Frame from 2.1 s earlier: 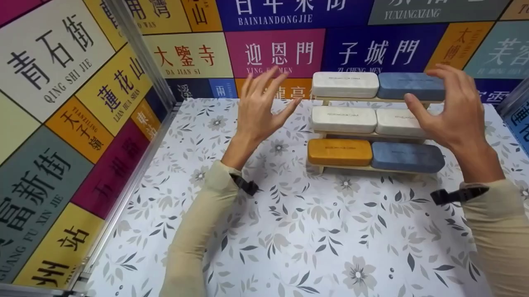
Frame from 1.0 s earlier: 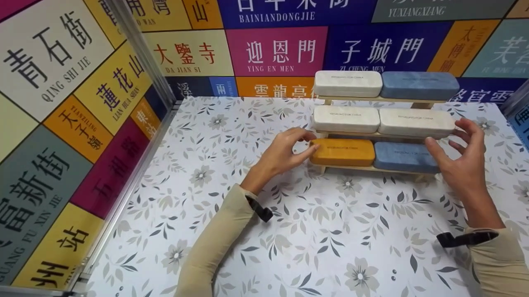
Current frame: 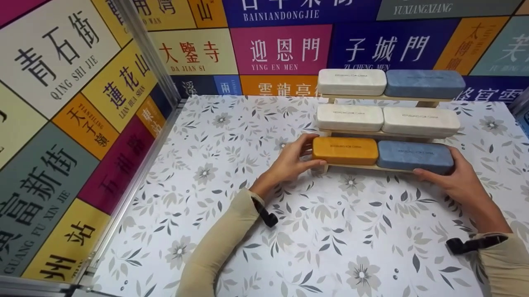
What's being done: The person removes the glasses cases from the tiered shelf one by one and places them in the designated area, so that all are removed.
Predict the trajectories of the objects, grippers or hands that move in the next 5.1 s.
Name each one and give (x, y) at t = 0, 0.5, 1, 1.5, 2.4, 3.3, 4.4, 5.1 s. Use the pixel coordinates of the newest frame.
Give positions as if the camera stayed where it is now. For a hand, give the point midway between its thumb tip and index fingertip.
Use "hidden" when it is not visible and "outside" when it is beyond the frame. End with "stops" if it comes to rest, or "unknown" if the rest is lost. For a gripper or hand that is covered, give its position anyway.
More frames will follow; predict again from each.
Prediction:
orange glasses case: (345, 150) (345, 151) (345, 149) (342, 133) (295, 98) (288, 118) stops
left hand: (328, 146) (328, 145) (327, 143) (318, 128) (274, 99) (275, 113) (276, 116) (279, 112)

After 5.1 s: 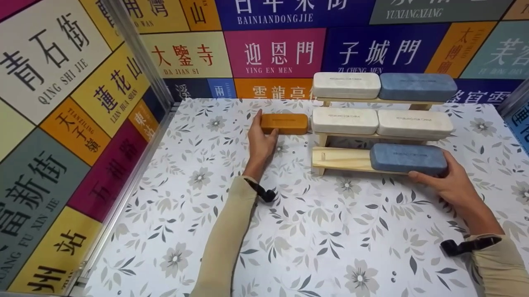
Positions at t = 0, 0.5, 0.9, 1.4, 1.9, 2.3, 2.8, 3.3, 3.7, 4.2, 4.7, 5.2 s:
blue glasses case: (408, 158) (408, 158) (408, 158) (408, 158) (408, 158) (409, 158) (408, 158) (408, 157) (410, 154) (405, 122) (361, 96) (320, 92)
left hand: (274, 115) (301, 100) (345, 120) (371, 148) (384, 150) (386, 150) (386, 149) (389, 148) (392, 144) (377, 118) (333, 97) (296, 93)

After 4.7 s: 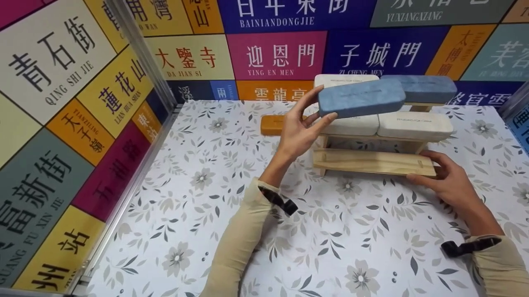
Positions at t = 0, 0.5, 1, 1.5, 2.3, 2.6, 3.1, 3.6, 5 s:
blue glasses case: (361, 97) (321, 94) (292, 95) (282, 97) (269, 104) (260, 107) (245, 112) (236, 118) (235, 122)
left hand: (334, 98) (297, 94) (271, 95) (262, 97) (252, 102) (245, 104) (232, 109) (223, 113) (220, 115)

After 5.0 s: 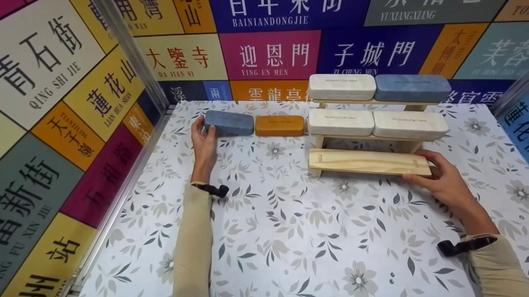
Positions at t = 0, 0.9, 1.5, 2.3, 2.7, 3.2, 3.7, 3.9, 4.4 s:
left hand: (213, 117) (223, 119) (237, 99) (285, 105) (305, 108) (322, 112) stops

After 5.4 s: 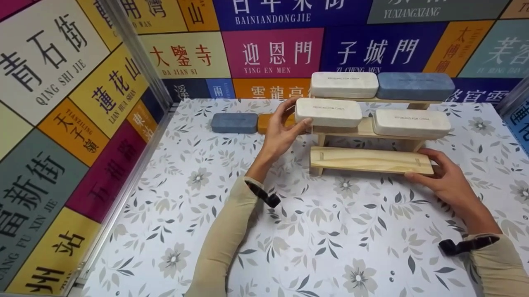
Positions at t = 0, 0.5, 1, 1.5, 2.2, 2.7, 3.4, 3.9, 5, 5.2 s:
white glasses case: (328, 112) (312, 111) (302, 113) (290, 114) (281, 116) (283, 127) (283, 138) (281, 139) stops
left hand: (310, 105) (293, 105) (283, 107) (273, 109) (265, 111) (268, 121) (268, 130) (267, 133) (293, 123) (307, 126)

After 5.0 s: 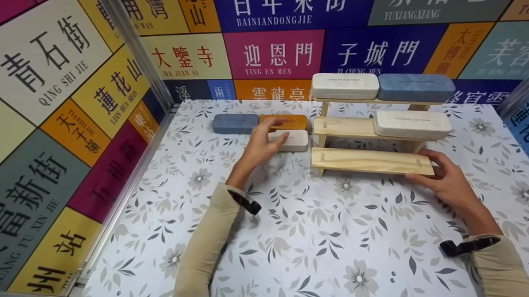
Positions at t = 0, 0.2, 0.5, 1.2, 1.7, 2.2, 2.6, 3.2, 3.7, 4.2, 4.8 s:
white glasses case: (412, 123) (412, 123) (412, 123) (412, 123) (412, 123) (412, 123) (413, 124) (405, 130) (389, 134) (374, 132) (336, 124)
left hand: (294, 124) (307, 127) (328, 128) (374, 122) (388, 118) (390, 117) (389, 119) (384, 129) (367, 133) (352, 126) (315, 121)

